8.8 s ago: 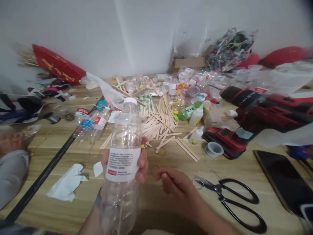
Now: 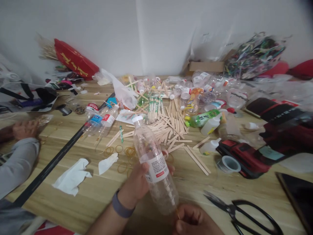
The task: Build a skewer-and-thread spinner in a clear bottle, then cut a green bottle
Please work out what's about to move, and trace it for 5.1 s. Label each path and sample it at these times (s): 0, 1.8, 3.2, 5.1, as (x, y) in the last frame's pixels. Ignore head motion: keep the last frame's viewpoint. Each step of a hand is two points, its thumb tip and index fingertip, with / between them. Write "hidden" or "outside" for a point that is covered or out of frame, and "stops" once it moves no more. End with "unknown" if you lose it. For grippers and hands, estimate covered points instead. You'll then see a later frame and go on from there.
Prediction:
clear plastic bottle with skewer spinner: (155, 166) (129, 156) (141, 164) (141, 172)
small white plastic ring on thread: hidden (257, 171) (224, 176) hidden
left hand: (147, 163)/(159, 151) (123, 147)/(138, 147) (135, 153)/(151, 151) (134, 162)/(153, 159)
right hand: (175, 223)/(179, 226) (252, 166)/(255, 186) (221, 167)/(226, 187) unknown

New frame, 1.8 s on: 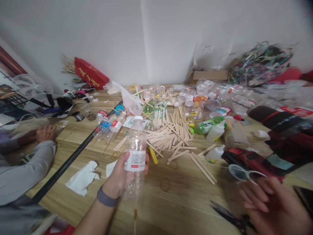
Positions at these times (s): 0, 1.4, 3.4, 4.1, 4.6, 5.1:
clear plastic bottle with skewer spinner: (135, 159) (146, 167) (146, 174) (158, 181) stops
small white plastic ring on thread: (256, 177) (221, 179) hidden (198, 172) (236, 190) (206, 184)
left hand: (130, 150)/(143, 152) (140, 157)/(155, 155) (140, 164)/(157, 164) (153, 169)/(169, 175) (149, 168)/(166, 172) (149, 167)/(168, 173)
right hand: (254, 173)/(262, 196) (222, 172)/(229, 194) unknown

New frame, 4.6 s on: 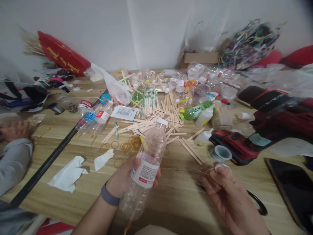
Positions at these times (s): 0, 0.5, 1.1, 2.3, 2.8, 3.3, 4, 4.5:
clear plastic bottle with skewer spinner: (145, 171) (146, 170) (138, 165) (142, 174) (147, 177) (147, 164) (138, 144) (137, 147)
small white plastic ring on thread: (223, 169) (195, 167) (179, 147) stops
left hand: (138, 159)/(156, 160) (138, 158)/(158, 161) (129, 153)/(151, 155) (131, 161)/(155, 162) (144, 171)/(156, 165) (141, 155)/(154, 153) (131, 139)/(142, 137) (128, 143)/(144, 140)
right hand: (208, 168)/(219, 178) (185, 167)/(195, 177) (193, 164)/(197, 151) (178, 171)/(168, 173) (185, 147)/(182, 142) (170, 164)/(167, 163) (153, 201)/(164, 202) (153, 192)/(156, 207)

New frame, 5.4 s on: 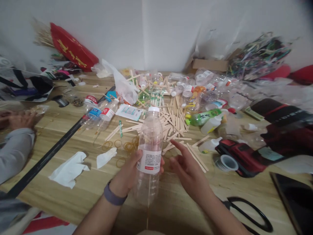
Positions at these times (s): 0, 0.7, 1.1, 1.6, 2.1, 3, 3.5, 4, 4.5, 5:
clear plastic bottle with skewer spinner: (149, 157) (150, 159) (146, 157) (148, 161) (145, 166) (144, 162) (138, 165) (137, 156) (144, 156) (147, 159)
left hand: (140, 148)/(159, 153) (143, 147)/(160, 157) (139, 145)/(158, 152) (135, 149)/(160, 155) (128, 158)/(160, 161) (131, 152)/(155, 153) (124, 160)/(150, 151) (128, 150)/(143, 144) (139, 153)/(148, 146) (141, 155)/(151, 147)
right hand: (170, 158)/(169, 144) (174, 154)/(173, 161) (218, 148)/(213, 152) (242, 152)/(243, 158) (250, 161)/(248, 167) (256, 160)/(272, 177) (214, 164)/(211, 169) (201, 170)/(201, 168) (159, 206)/(158, 223) (161, 219)/(165, 225)

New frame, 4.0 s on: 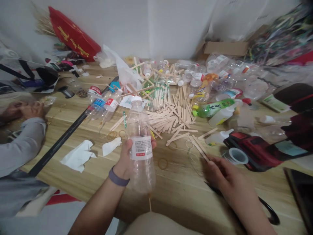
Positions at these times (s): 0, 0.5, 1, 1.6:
clear plastic bottle with skewer spinner: (141, 146) (148, 146) (151, 150) (150, 149)
left hand: (131, 140)/(147, 135) (143, 143)/(152, 137) stops
right hand: (207, 163)/(207, 161) (162, 194)/(160, 208) (164, 205)/(168, 211) (165, 205)/(167, 215)

